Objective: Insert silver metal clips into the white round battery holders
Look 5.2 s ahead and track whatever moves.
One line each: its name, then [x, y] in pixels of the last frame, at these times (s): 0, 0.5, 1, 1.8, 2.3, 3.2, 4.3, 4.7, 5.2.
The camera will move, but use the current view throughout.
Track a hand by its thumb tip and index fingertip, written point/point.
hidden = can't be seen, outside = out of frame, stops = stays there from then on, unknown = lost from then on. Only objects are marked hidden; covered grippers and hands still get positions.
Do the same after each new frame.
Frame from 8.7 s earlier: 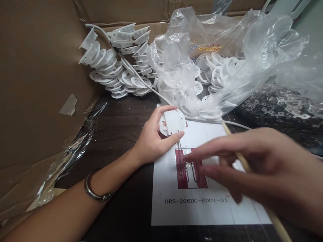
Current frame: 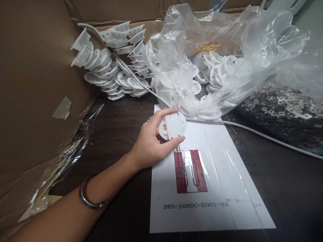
white round battery holder: [173, 126] [172, 127] [172, 126] [170, 123] [172, 123] [178, 126] [108, 67] [117, 95] [120, 98]
thin wooden stick: hidden [203, 153] [204, 154] [204, 153] [194, 144] [199, 142] [196, 140] [196, 134] hidden
left hand: [183, 139]/[178, 113] [177, 138]/[177, 112] [177, 137]/[178, 112] [179, 135]/[175, 110] [183, 138]/[177, 109] [186, 144]/[183, 110] [108, 74]/[103, 62] [120, 96]/[117, 94] [117, 93]/[111, 100]

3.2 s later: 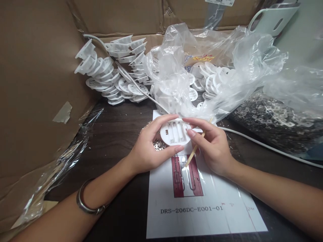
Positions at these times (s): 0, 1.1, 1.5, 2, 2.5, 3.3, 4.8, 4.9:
white round battery holder: [176, 132] [112, 77] [118, 102] [120, 104] stops
white round battery holder: hidden hidden hidden hidden hidden [143, 119] [153, 123] [155, 121]
thin wooden stick: [195, 148] [192, 145] [192, 140] hidden hidden hidden hidden hidden
left hand: [182, 149]/[180, 117] [111, 83]/[107, 72] [121, 102]/[118, 100] [118, 100]/[112, 105] [137, 104]/[133, 117] [146, 111]/[145, 110] [158, 116]/[157, 114] [164, 121]/[157, 113]
right hand: [188, 131]/[183, 122] [183, 129]/[177, 129] [182, 128]/[178, 131] [194, 84]/[190, 86] [197, 90]/[194, 96] [169, 132]/[165, 131] [171, 124]/[170, 123] [172, 123]/[173, 119]

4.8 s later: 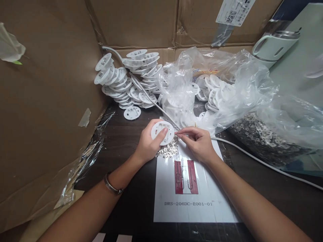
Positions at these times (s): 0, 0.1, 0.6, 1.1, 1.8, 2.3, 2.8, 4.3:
white round battery holder: [163, 133] [165, 132] [166, 129] [167, 131] [171, 135] [173, 137] stops
thin wooden stick: hidden hidden hidden [200, 126] hidden hidden hidden [200, 154]
small silver metal clip: [176, 134] [178, 132] [180, 129] [181, 126] [179, 130] [177, 133] [176, 134] hidden
left hand: [168, 129]/[166, 125] [172, 133]/[166, 124] [177, 141]/[167, 119] [176, 142]/[169, 114] [172, 144]/[180, 129] [176, 147]/[181, 135] [177, 148]/[182, 135] [171, 145]/[182, 129]
right hand: [178, 135]/[177, 134] [178, 134]/[179, 130] [182, 130]/[183, 123] [185, 130]/[180, 125] [181, 132]/[181, 132] [178, 134]/[180, 137] [177, 136]/[180, 136] [181, 136]/[182, 134]

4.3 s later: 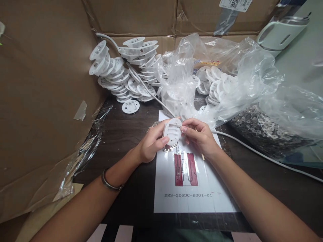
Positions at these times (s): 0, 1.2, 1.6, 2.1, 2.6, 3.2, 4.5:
white round battery holder: [173, 131] [167, 137] stops
thin wooden stick: [200, 147] [196, 127] [197, 127] [201, 127] [203, 128] [200, 130] [199, 130]
left hand: [170, 137]/[181, 121] [175, 129]/[175, 129] [174, 129]/[175, 130] [175, 131]/[176, 131] [173, 131]/[176, 131] [173, 133]/[175, 131] [172, 134]/[173, 134]
right hand: [181, 128]/[181, 127] [189, 121]/[199, 110] [186, 122]/[201, 110] [184, 124]/[194, 121] [186, 125]/[185, 127] [182, 129]/[189, 134] [179, 130]/[187, 136]

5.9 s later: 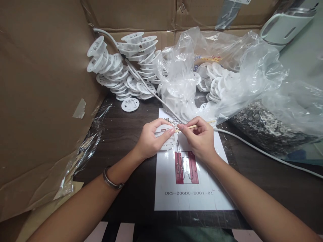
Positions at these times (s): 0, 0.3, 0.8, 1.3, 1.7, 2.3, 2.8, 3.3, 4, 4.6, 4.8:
left hand: [175, 130]/[174, 130] [167, 125]/[173, 130] [175, 130]/[172, 130] [168, 128]/[172, 129] [167, 128]/[171, 129] [170, 130]/[171, 130] [176, 135]/[172, 131] [175, 136]/[170, 133] [177, 134]/[171, 131] stops

